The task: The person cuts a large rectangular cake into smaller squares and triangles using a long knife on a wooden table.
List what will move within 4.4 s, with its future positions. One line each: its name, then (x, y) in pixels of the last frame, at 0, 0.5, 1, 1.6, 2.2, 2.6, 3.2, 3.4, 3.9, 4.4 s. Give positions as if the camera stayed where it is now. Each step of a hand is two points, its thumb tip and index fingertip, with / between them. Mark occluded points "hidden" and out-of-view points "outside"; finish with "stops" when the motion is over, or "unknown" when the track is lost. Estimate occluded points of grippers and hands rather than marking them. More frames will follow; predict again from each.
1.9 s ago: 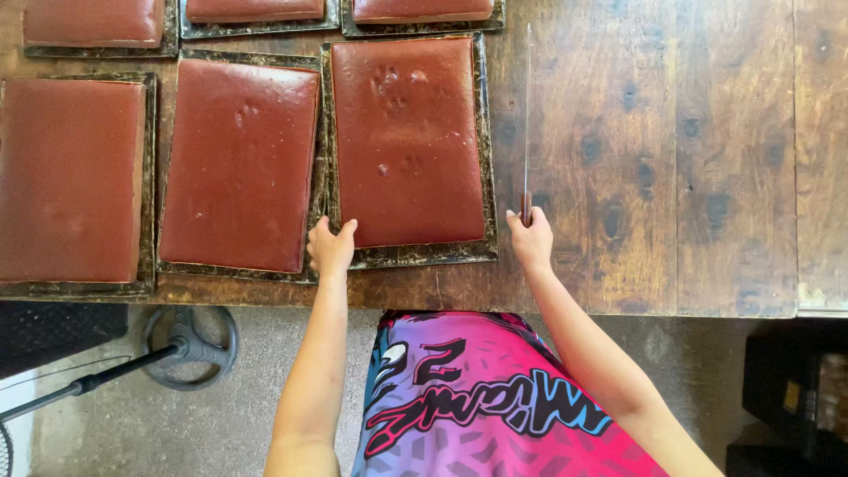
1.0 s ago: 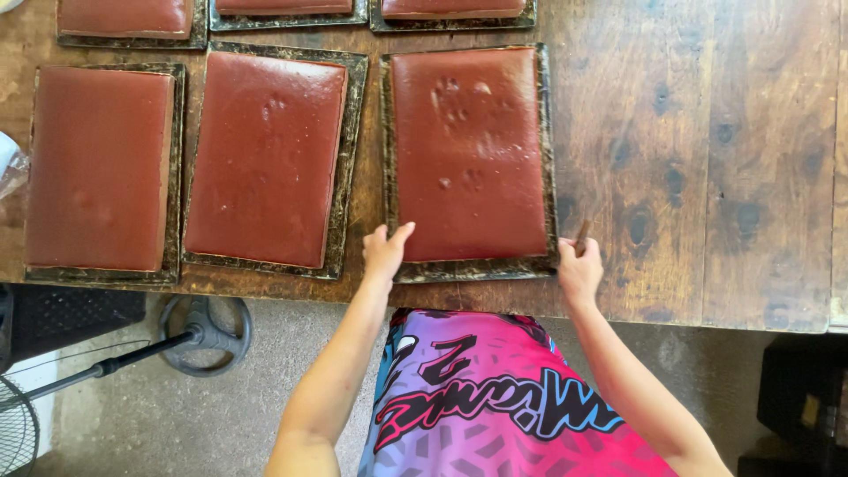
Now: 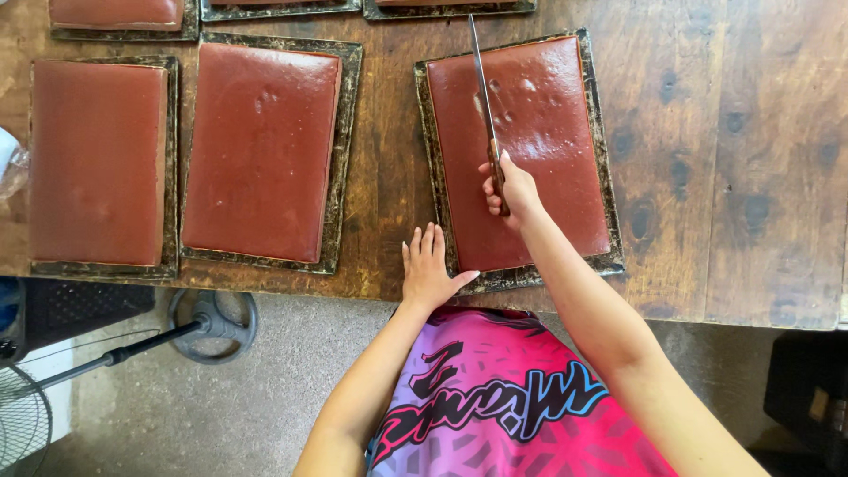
long knife with wooden handle: (486, 113) (488, 118) (492, 121) (537, 105) (541, 117) (515, 113) (504, 116) (502, 116) (501, 122) (504, 129)
right hand: (506, 154)/(484, 171) (506, 157)/(486, 177) (509, 165)/(492, 184) (553, 151)/(530, 170) (555, 155)/(535, 175) (534, 151)/(514, 171) (522, 154)/(503, 174) (520, 155)/(501, 175) (519, 162)/(500, 181) (520, 166)/(503, 188)

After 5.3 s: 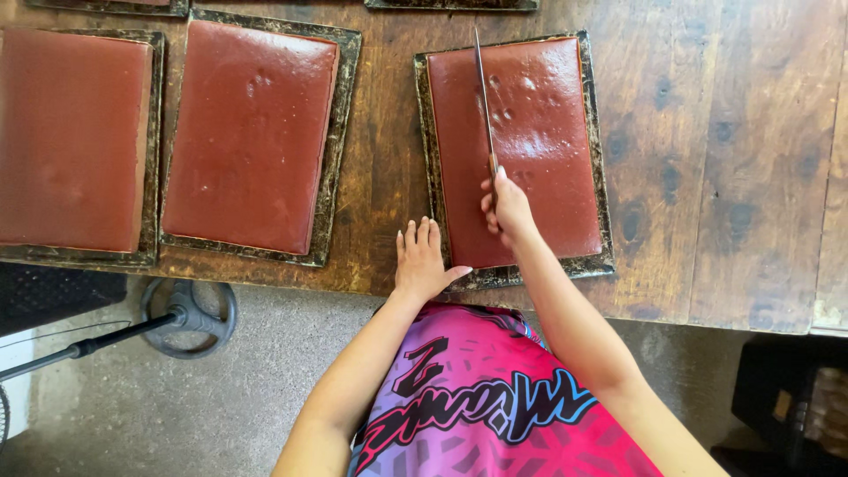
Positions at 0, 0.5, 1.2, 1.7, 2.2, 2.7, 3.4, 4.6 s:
long knife with wooden handle: (489, 129) (491, 127) (494, 149) (496, 193) (495, 248) (496, 303) (586, 264) (551, 134)
left hand: (468, 270)/(430, 221) (469, 269)/(431, 220) (470, 273)/(433, 223) (467, 277)/(431, 226) (465, 281)/(428, 229) (460, 277)/(426, 226) (457, 293)/(426, 230) (464, 293)/(437, 226)
right hand: (502, 170)/(486, 187) (506, 170)/(490, 189) (508, 190)/(492, 210) (511, 238)/(493, 254) (508, 292)/(489, 304) (506, 353)/(492, 358) (601, 333)/(570, 338) (562, 174)/(541, 190)

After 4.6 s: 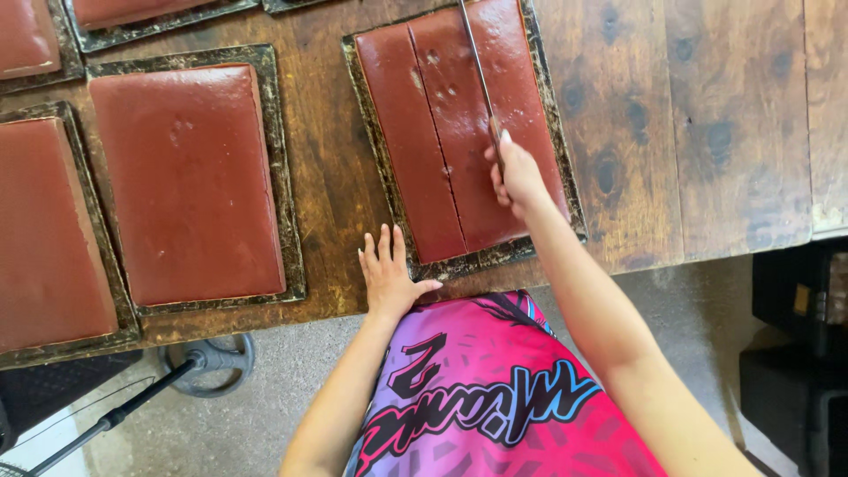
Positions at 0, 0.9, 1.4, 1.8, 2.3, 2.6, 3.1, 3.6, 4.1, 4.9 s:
long knife with wooden handle: (485, 95) (501, 107) (509, 137) (514, 169) (512, 194) (520, 257) (524, 289) (549, 355) (621, 298) (606, 248)
chocolate sheet cake on dark baking tray: (461, 130) (461, 130) (461, 130) (461, 130) (461, 130) (461, 130) (461, 130) (463, 132) (499, 141) (502, 128)
left hand: (440, 286)/(394, 226) (438, 286)/(397, 224) (439, 286)/(398, 223) (436, 286)/(397, 223) (433, 288)/(396, 225) (431, 285)/(396, 222) (435, 285)/(397, 222) (414, 250)/(388, 230) (518, 312)/(500, 305) (371, 99)/(356, 111)
right hand: (507, 137)/(491, 159) (519, 151)/(503, 171) (526, 171)/(509, 192) (528, 207)/(510, 227) (528, 233)/(510, 250) (539, 300)/(520, 316) (542, 336)/(525, 347) (582, 425)/(557, 434) (647, 367)/(606, 372) (599, 320)/(617, 322)

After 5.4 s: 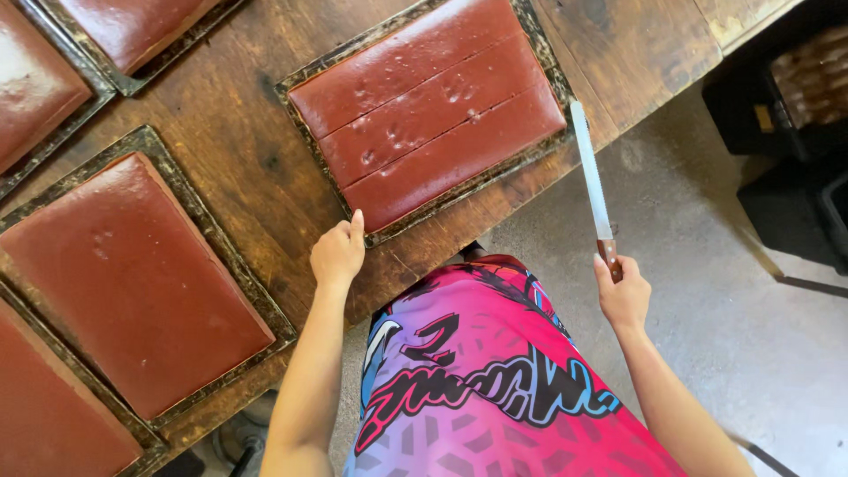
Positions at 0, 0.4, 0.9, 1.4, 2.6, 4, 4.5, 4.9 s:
long knife with wooden handle: (595, 196) (595, 212) (596, 152) (381, 159) (388, 164) (382, 172) (424, 213) (445, 242)
chocolate sheet cake on dark baking tray: (427, 113) (421, 117) (420, 121) (401, 124) stops
left hand: (361, 216)/(355, 239) (359, 223)/(354, 248) (361, 224)/(358, 249) (398, 241)/(397, 265) (419, 253)/(359, 225) (418, 252)/(356, 221) stops
right hand: (597, 260)/(613, 262) (606, 277)/(614, 277) (598, 236)/(602, 238) (431, 195)/(419, 213) (437, 201)/(432, 220) (434, 208)/(431, 231) (461, 241)/(456, 262) (473, 271)/(469, 267)

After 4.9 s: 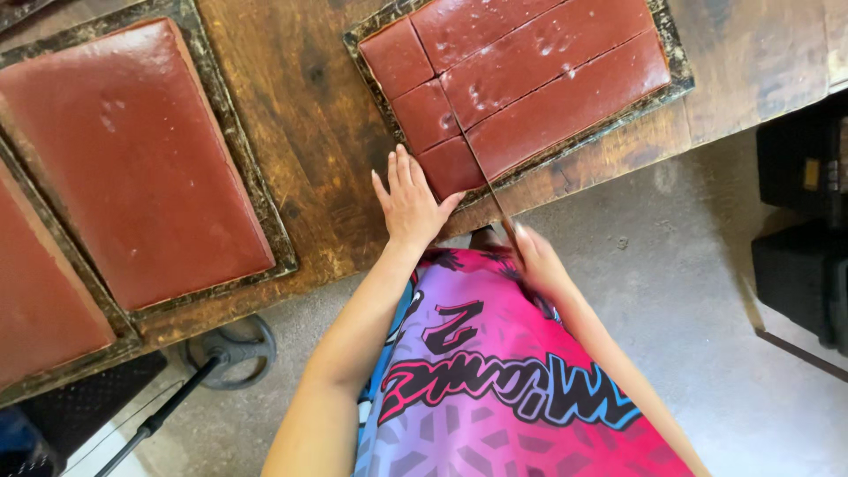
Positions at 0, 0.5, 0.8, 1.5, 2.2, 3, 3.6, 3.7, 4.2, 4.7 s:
long knife with wooden handle: (493, 196) (551, 275) (562, 117) (502, 59) (500, 79) (493, 80) (515, 157) (538, 197) (621, 160) (539, 7)
left hand: (462, 193)/(407, 152) (469, 202)/(403, 146) (469, 201)/(405, 140) (484, 186)/(418, 133) (497, 167)/(443, 107) (497, 164)/(438, 111) (491, 163)/(433, 112) (492, 162)/(435, 109) (471, 147)/(418, 78) (490, 136)/(455, 60)
right hand: (516, 233)/(508, 228) (601, 331)/(578, 345) (599, 182)/(573, 195) (547, 105)/(528, 129) (538, 127)/(522, 150) (531, 134)/(519, 156) (541, 211)/(536, 190) (562, 260)/(557, 242) (653, 226)/(622, 241) (566, 67)/(539, 91)

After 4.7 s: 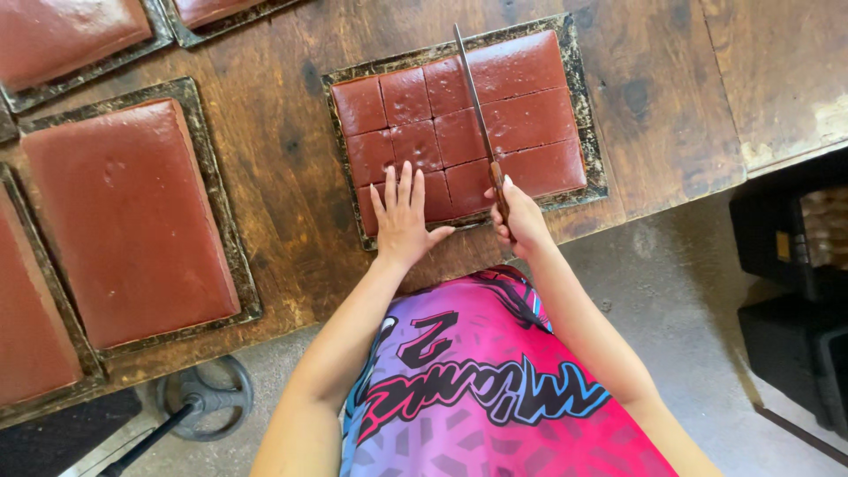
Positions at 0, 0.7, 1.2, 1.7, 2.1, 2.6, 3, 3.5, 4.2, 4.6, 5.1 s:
long knife with wooden handle: (484, 133) (490, 130) (491, 137) (487, 135) (491, 157) (484, 145) (483, 161) (522, 319) (516, 130) (526, 136) (530, 153)
left hand: (450, 233)/(415, 172) (455, 231)/(429, 170) (474, 230)/(451, 160) (472, 232)/(450, 159) (474, 221)/(445, 153) (472, 224)/(445, 156) (473, 229)/(449, 159) (477, 232)/(452, 167) (481, 224)/(439, 169) (476, 217)/(434, 164) (521, 229)/(505, 160)
right hand: (511, 179)/(490, 196) (515, 177)/(496, 194) (516, 182)/(499, 200) (511, 180)/(495, 199) (514, 202)/(497, 221) (507, 191)/(490, 209) (503, 207)/(488, 224) (553, 373)/(536, 387) (540, 176)/(518, 194) (549, 183)/(528, 200) (553, 201)/(533, 218)

